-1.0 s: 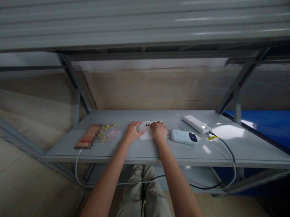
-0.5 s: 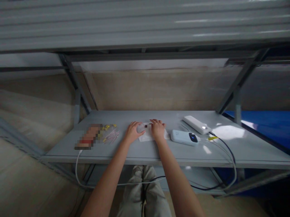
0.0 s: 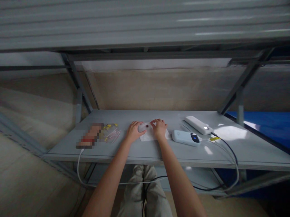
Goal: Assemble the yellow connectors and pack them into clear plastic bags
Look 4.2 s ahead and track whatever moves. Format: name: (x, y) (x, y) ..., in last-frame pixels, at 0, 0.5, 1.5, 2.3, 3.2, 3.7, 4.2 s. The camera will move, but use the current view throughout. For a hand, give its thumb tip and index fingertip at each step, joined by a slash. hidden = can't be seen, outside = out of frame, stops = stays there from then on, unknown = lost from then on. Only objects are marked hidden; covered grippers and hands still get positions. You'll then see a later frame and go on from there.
small clear plastic bag with yellow connectors: (141, 128) (141, 128) (141, 128) (138, 132) (138, 134) (137, 133) (135, 131)
left hand: (146, 131)/(144, 123) (145, 130)/(143, 123) (145, 129)/(143, 122) (138, 123)/(138, 123) (141, 126)/(141, 127) (139, 124)/(139, 127) (134, 121)/(135, 123)
right hand: (152, 123)/(151, 123) (149, 126)/(148, 125) (146, 123)/(145, 123) (144, 127)/(142, 123) (143, 128)/(143, 129) (143, 128)/(143, 131) (143, 126)/(142, 126)

